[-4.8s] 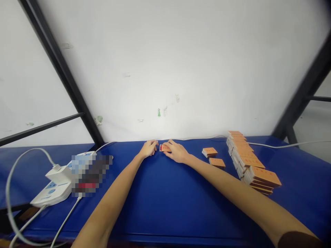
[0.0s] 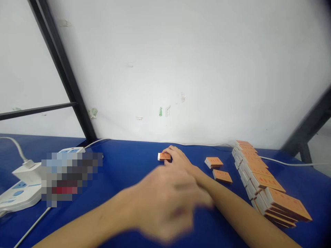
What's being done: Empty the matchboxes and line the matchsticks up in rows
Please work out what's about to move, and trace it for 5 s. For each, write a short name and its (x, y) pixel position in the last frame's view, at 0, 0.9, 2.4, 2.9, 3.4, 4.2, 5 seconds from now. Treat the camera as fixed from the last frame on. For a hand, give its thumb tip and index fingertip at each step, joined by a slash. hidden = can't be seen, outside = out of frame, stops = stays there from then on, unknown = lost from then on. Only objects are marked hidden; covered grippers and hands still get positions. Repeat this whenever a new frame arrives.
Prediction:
orange matchbox sleeve: (165, 156) (163, 157) (181, 144) (180, 144) (180, 145) (185, 147) (185, 147)
white matchbox tray: (159, 156) (157, 156) (153, 150) (153, 151) (153, 151) (128, 145) (119, 144)
right hand: (165, 159)/(163, 156) (164, 159)/(162, 156) (182, 151)/(179, 146) (180, 151)/(177, 145) (180, 152)/(176, 145) (171, 155)/(166, 153) (161, 164)/(156, 157)

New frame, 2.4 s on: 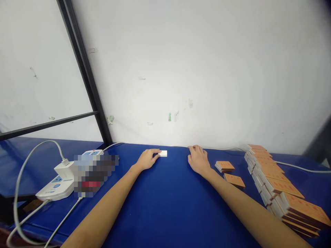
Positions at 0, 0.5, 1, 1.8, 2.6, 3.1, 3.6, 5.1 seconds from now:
white matchbox tray: (163, 153) (164, 154) (164, 153) (141, 148) (133, 147) stops
left hand: (160, 155)/(163, 152) (160, 155)/(163, 151) (160, 154)/(163, 151) (136, 150)/(139, 146) (154, 153)/(156, 148) (163, 161)/(166, 151) (162, 157)/(163, 148) (163, 156)/(164, 150)
right hand: (191, 154)/(188, 149) (190, 155)/(186, 148) (190, 155)/(185, 149) (181, 158)/(176, 156) (172, 166)/(167, 159) (171, 166)/(164, 160) (188, 150)/(185, 145) (167, 170)/(161, 165)

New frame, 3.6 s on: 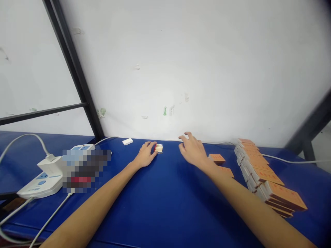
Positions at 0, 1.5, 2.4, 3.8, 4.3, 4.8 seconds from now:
orange matchbox sleeve: hidden (162, 163) (167, 160) (166, 156) (165, 159) (163, 160)
left hand: (157, 151)/(158, 143) (157, 151)/(158, 145) (152, 152)/(158, 149) (157, 148)/(159, 151) (159, 163)/(160, 160) (159, 164)/(159, 160)
right hand: (183, 145)/(180, 140) (161, 164)/(156, 159) (169, 164)/(162, 158) (169, 159)/(163, 152) (165, 165)/(162, 160) (166, 159)/(163, 161)

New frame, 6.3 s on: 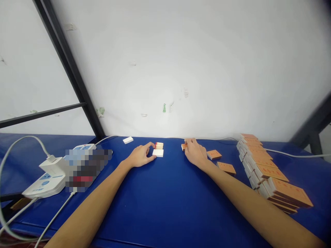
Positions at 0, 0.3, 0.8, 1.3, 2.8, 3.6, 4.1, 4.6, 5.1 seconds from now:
orange matchbox sleeve: (187, 142) (188, 141) (187, 143) (190, 142) (195, 142) stops
orange matchbox sleeve: (214, 154) (214, 154) (214, 154) (214, 154) (214, 154) (214, 154) (214, 154) (200, 154) (185, 154)
white matchbox tray: (158, 153) (159, 153) (158, 152) (158, 152) (155, 145) (137, 143) (137, 142) (134, 143) (134, 143)
left hand: (156, 157)/(155, 150) (157, 156)/(155, 150) (157, 155)/(154, 151) (156, 155)/(154, 150) (154, 148)/(152, 145) (137, 145)/(131, 144) (140, 143)/(140, 139) (153, 147)/(156, 147) (155, 148)/(157, 149)
right hand: (188, 147)/(186, 145) (190, 145)/(190, 144) (185, 148)/(185, 144) (190, 147)/(190, 144) (185, 148)/(180, 147) (164, 166)/(160, 159) (178, 151)/(175, 146) (202, 155)/(204, 151) (188, 157)/(181, 147)

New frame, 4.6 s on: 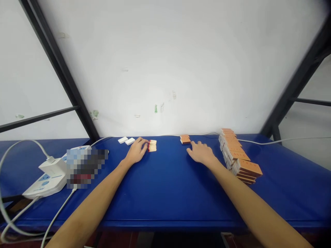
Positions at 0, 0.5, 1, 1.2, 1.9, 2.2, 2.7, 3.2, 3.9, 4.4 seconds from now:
orange matchbox sleeve: (187, 147) (175, 148) (155, 147) (154, 148) (153, 148) (152, 145) (153, 151) (153, 154) (165, 150) (183, 136)
left hand: (147, 145)/(150, 144) (148, 145)/(151, 146) (149, 143)/(152, 147) (150, 143)/(151, 150) (151, 145)/(153, 145) (150, 147)/(149, 146) (151, 153)/(151, 147) (148, 159)/(149, 152) stops
right hand: (189, 148)/(192, 145) (178, 151)/(172, 143) (156, 152)/(151, 144) (155, 152)/(150, 144) (157, 152)/(152, 142) (162, 144)/(161, 141) (156, 154)/(155, 150) (156, 157)/(155, 153) (168, 152)/(164, 146) (186, 139)/(183, 136)

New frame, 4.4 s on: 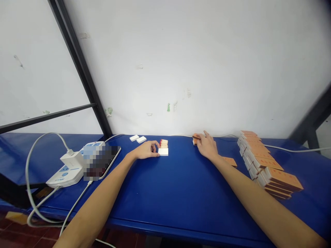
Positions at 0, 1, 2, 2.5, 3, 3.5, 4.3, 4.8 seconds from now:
orange matchbox: (230, 161) (230, 161) (230, 161) (221, 160) (184, 152) (175, 151) (165, 151) (167, 160)
white matchbox tray: (163, 152) (160, 144) (140, 140) stops
left hand: (160, 156)/(160, 150) (158, 149)/(156, 144) (153, 142)/(153, 145) (161, 136)/(163, 137) (162, 137)/(164, 138) (162, 145)/(163, 151) (160, 147)/(161, 154) (162, 163)/(163, 158)
right hand: (200, 140)/(197, 136) (177, 154)/(173, 155) (173, 155)/(168, 151) (224, 168)/(217, 155) (187, 157)/(181, 151) (181, 155)/(172, 147) (170, 154)/(168, 145) (167, 161)/(167, 157)

